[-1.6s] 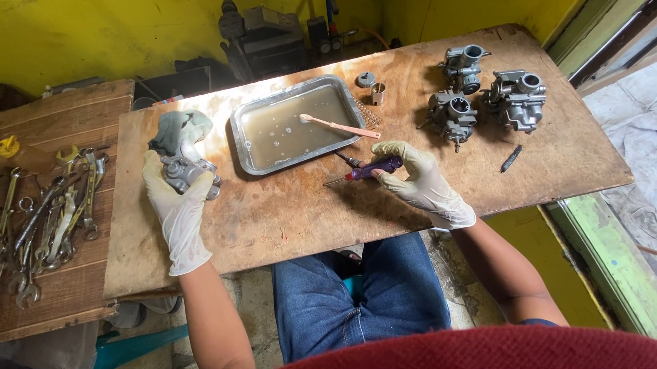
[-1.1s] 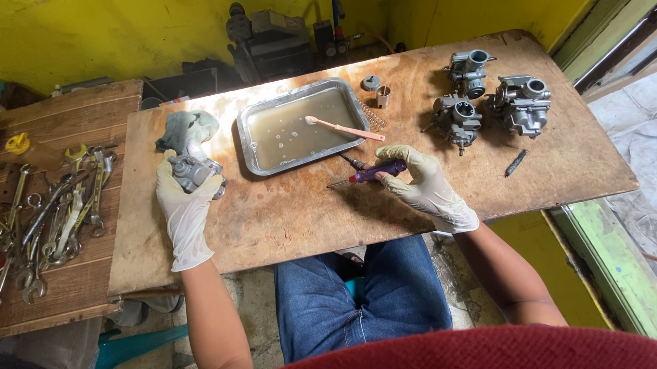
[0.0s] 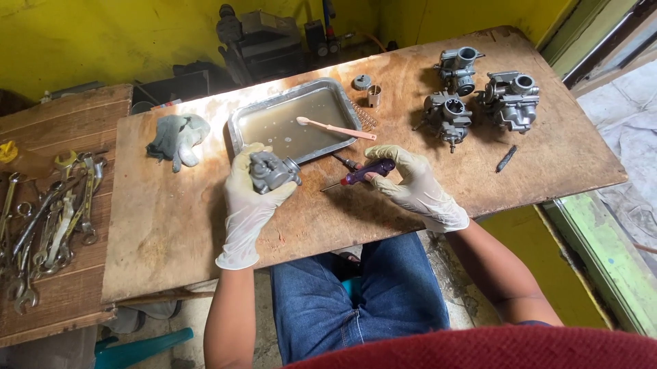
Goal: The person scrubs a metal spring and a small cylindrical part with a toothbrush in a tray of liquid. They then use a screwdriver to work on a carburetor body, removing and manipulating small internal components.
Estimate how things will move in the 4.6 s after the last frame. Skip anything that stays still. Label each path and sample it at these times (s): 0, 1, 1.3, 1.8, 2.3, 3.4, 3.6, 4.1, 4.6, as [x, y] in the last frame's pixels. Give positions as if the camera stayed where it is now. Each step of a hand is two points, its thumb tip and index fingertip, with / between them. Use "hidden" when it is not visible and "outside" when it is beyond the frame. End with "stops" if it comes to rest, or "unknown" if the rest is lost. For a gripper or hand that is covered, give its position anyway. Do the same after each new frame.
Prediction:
grey metal carburetor body: [272, 172] [287, 166] [287, 167] [288, 168] [284, 166] [288, 167] [286, 166] [290, 166] [284, 170]
purple-handled screwdriver: [361, 174] [308, 91] [309, 105] [294, 116] [285, 139] [285, 123] [286, 121] [290, 116] [281, 125]
left hand: [297, 186]/[258, 147] [304, 186]/[292, 141] [302, 182]/[292, 143] [306, 179]/[294, 147] [305, 170]/[287, 153] [308, 178]/[293, 162] [306, 177]/[291, 154] [308, 177]/[296, 160] [301, 173]/[291, 163]
right hand: [360, 177]/[365, 156] [308, 48]/[298, 27] [313, 56]/[290, 56] [294, 80]/[273, 80] [276, 97]/[265, 110] [262, 87]/[261, 100] [252, 110]/[250, 79] [265, 103]/[262, 94] [253, 121]/[251, 105]

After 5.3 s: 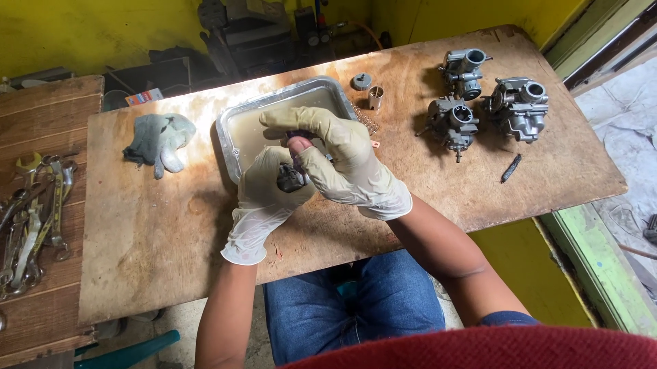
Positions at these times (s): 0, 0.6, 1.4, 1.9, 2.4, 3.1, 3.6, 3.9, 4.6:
purple-handled screwdriver: [299, 149] [293, 149] [295, 144] [295, 137] [302, 142] [300, 141] [314, 151] [309, 149] [341, 148]
left hand: [310, 176]/[295, 171] [314, 181]/[296, 169] [311, 187]/[296, 166] [311, 185]/[294, 156] [315, 184]/[299, 164] [315, 184]/[294, 159] [312, 186]/[294, 162] stops
right hand: [281, 139]/[269, 122] [276, 137]/[259, 115] [284, 135]/[262, 120] [282, 162]/[259, 108] [279, 123]/[257, 100] [281, 132]/[263, 105] [285, 142]/[279, 89] [285, 157]/[292, 120] [314, 151]/[315, 149]

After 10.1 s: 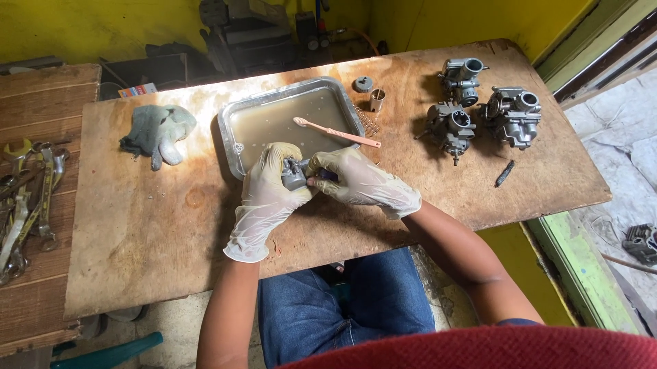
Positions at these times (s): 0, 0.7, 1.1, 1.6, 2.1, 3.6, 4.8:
grey metal carburetor body: [294, 174] [296, 174] [297, 175] [295, 174] [288, 177] [287, 185] [282, 191]
purple-handled screwdriver: [325, 175] [337, 153] [336, 151] [363, 134] [319, 157] [307, 164] [264, 167]
left hand: [313, 184]/[297, 160] [312, 187]/[296, 160] [313, 187]/[296, 162] [324, 186]/[298, 141] [306, 207]/[300, 148] [303, 228]/[276, 143] [316, 215]/[269, 141]
right hand: [312, 183]/[313, 177] [319, 161]/[319, 158] [325, 156]/[323, 155] [336, 118]/[333, 125] [327, 123]/[300, 139] [311, 127]/[291, 146] [248, 113]/[242, 144]

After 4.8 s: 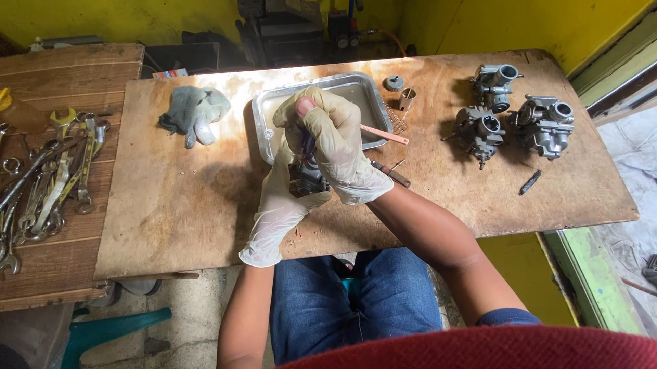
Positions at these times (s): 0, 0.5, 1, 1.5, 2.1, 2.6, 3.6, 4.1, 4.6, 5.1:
grey metal carburetor body: [309, 177] [308, 179] [306, 181] [311, 186] [312, 181] [312, 179] [312, 177] [308, 183] [321, 173] [328, 183]
purple-handled screwdriver: [307, 146] [294, 149] [293, 142] [292, 135] [292, 133] [293, 139] [294, 138] [380, 154] [413, 155] [406, 154]
left hand: [339, 203]/[301, 128] [335, 203]/[291, 134] [328, 193]/[299, 164] [331, 187]/[310, 176] [332, 190]/[310, 163] [334, 191]/[307, 153] [335, 192]/[307, 164] [337, 201]/[293, 142] [327, 195]/[292, 148] [300, 200]/[277, 155]
right hand: [299, 92]/[288, 122] [268, 86]/[266, 109] [251, 112]/[263, 151] [263, 133]/[254, 86] [275, 131]/[256, 101] [281, 120]/[270, 98] [295, 118]/[271, 92] [296, 156]/[297, 143] [321, 188]/[339, 150] [323, 183]/[308, 146]

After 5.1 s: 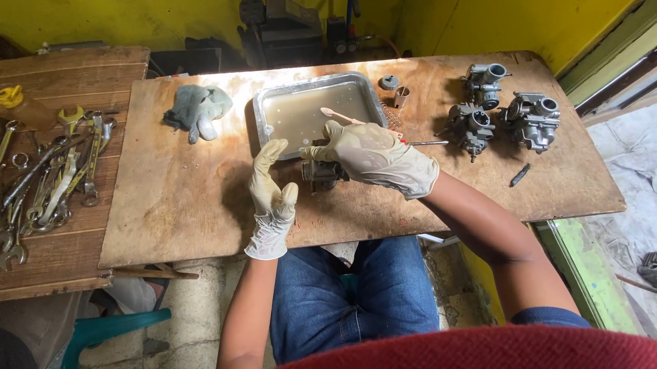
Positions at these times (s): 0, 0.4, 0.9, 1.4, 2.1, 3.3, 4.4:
purple-handled screwdriver: [398, 142] [410, 149] [399, 125] [378, 133] [362, 125] [365, 128] [393, 135]
left hand: [298, 188]/[276, 146] [330, 192]/[300, 139] [336, 185]/[310, 141] stops
right hand: [320, 171]/[305, 137] [341, 144]/[320, 116] [398, 91]/[393, 70] [376, 100]/[369, 82] [335, 124]/[349, 94] [355, 108]/[367, 65] [364, 132]/[365, 129]

